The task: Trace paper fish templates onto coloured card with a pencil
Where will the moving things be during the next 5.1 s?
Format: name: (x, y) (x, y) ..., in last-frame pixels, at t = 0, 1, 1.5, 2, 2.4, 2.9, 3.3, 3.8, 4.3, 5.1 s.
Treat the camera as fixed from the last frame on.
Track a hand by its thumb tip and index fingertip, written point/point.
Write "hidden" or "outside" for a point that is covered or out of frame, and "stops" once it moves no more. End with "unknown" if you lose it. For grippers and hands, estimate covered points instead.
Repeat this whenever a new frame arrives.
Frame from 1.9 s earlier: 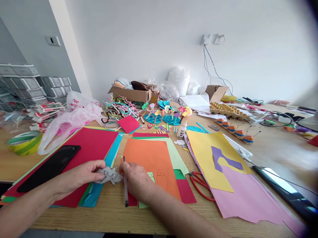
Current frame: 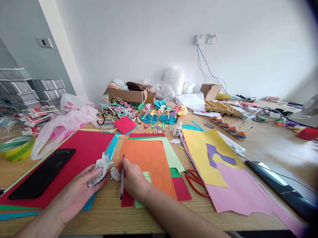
pen with black ends: (123, 178) (167, 163) (186, 183) (183, 172) (175, 172) (171, 170) (171, 168) (170, 169) (185, 181) (197, 195)
striped paper fish template: (115, 175) (151, 153) (172, 171) (172, 173) (168, 174) (166, 171) stops
bunch of paper fish templates: (100, 170) (104, 189) hidden hidden hidden hidden (114, 187) stops
left hand: (103, 168)/(106, 163) (104, 187)/(108, 178) (173, 169)/(168, 171) (166, 166)/(162, 170) (151, 173)/(158, 180) (154, 173)/(165, 178) (149, 167)/(163, 170) (156, 167)/(171, 171) (159, 169)/(169, 174) (155, 164)/(166, 174)
right hand: (122, 179)/(118, 170) (155, 153)/(159, 150) (174, 173)/(178, 171) (175, 170)/(177, 165) (171, 169)/(170, 165) (169, 166)/(167, 162) (167, 165)/(167, 161) (166, 164)/(165, 161) (179, 172)/(176, 170) (185, 183)/(184, 185)

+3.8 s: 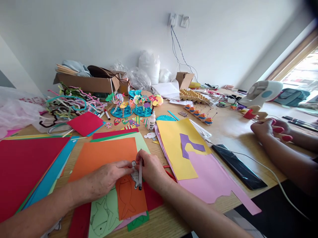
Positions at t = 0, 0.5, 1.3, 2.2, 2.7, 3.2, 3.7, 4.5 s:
pen with black ends: (141, 171) (155, 185) (167, 200) (140, 171) (139, 170) (137, 165) (148, 158) (148, 194)
striped paper fish template: (135, 174) (135, 175) (135, 175) (134, 174) (134, 174) (134, 175) (136, 167) (140, 174)
left hand: (122, 174)/(141, 175) (127, 176)/(139, 179) (123, 170)/(136, 179) (129, 172)/(139, 178) (122, 174)/(138, 179) (120, 175)/(138, 180) (121, 171)/(129, 174) (131, 170)/(134, 176)
right hand: (137, 167)/(135, 163) (150, 174)/(146, 173) (155, 188)/(154, 190) (134, 173)/(130, 165) (134, 173)/(129, 163) (136, 167)/(130, 158) (143, 159)/(140, 152) (150, 179)/(142, 178)

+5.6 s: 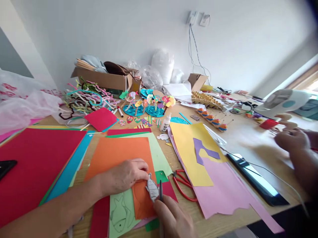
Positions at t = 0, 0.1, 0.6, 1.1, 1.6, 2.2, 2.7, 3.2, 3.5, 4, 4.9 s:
pen with black ends: (161, 204) (160, 205) (168, 206) (183, 184) (166, 173) (157, 169) (155, 167) (154, 167) (153, 167) (153, 165) (184, 191)
striped paper fish template: (153, 189) (152, 189) (156, 178) (158, 170) (156, 186) (152, 181) (151, 178) stops
left hand: (147, 175)/(149, 184) (147, 174)/(150, 183) (140, 165)/(154, 166) (146, 171)/(151, 179) (141, 172)/(146, 182) (133, 174)/(144, 186) (133, 170)/(142, 181) (140, 172)/(152, 184) (139, 171)/(152, 183) (139, 171)/(154, 181) (141, 171)/(151, 181)

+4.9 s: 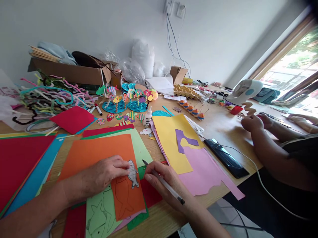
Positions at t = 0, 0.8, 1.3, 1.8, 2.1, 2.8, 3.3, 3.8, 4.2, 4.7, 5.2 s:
pen with black ends: (164, 183) (169, 193) (166, 189) (161, 187) (162, 188) (161, 189) (159, 181) (158, 193) (156, 194) (159, 180) (158, 178)
left hand: (122, 171)/(133, 178) (122, 170)/(132, 182) (125, 172)/(135, 180) (123, 170)/(134, 179) (126, 173)/(136, 181) (130, 175)/(137, 181) (129, 176)/(139, 178) (122, 169)/(136, 175) (122, 170)/(136, 178) (126, 172)/(137, 179) (127, 173)/(138, 178)
right hand: (146, 175)/(148, 181) (152, 184)/(150, 184) (149, 182)/(148, 183) (145, 180)/(143, 183) (147, 181)/(146, 183) (146, 179)/(144, 181) (146, 176)/(142, 177) (143, 178)/(140, 179) (142, 178)/(138, 178) (145, 174)/(142, 176) (145, 175)/(141, 177)

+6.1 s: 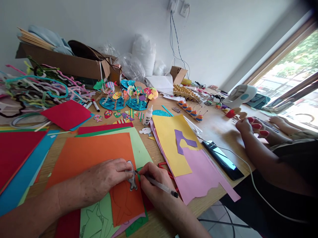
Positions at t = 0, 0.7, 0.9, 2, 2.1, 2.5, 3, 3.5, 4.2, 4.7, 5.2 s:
pen with black ends: (157, 184) (160, 188) (160, 188) (159, 188) (161, 188) (159, 189) (161, 189) (159, 188) (158, 183) (155, 178) (151, 170)
right hand: (143, 178)/(140, 181) (147, 182)/(143, 183) (147, 182)/(144, 183) (145, 181)/(142, 184) (146, 181)/(143, 183) (144, 181)/(142, 184) (147, 182)/(144, 184) (146, 182)/(143, 184) (145, 179)/(142, 180) (143, 175)/(140, 175) (139, 168)/(137, 169)

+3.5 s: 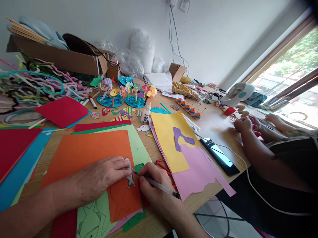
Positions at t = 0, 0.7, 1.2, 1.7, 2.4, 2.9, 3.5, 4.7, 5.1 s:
pen with black ends: (157, 184) (156, 180) (153, 175) (149, 167) (146, 162) (143, 165) (152, 166) (145, 168) (143, 167)
left hand: (124, 173)/(135, 179) (124, 172)/(135, 178) (124, 172)/(134, 177) (126, 175)/(135, 177) (120, 177)/(135, 179) (115, 178)/(131, 182) (112, 176)/(131, 174) (117, 160)/(127, 166) (115, 161)/(125, 166)
right hand: (144, 178)/(141, 180) (143, 175)/(140, 176) (140, 172)/(138, 172) (136, 165)/(134, 165) (133, 162)/(131, 162) (131, 166)/(127, 166) (138, 159)/(135, 159) (133, 169)/(130, 166) (132, 167)/(127, 166)

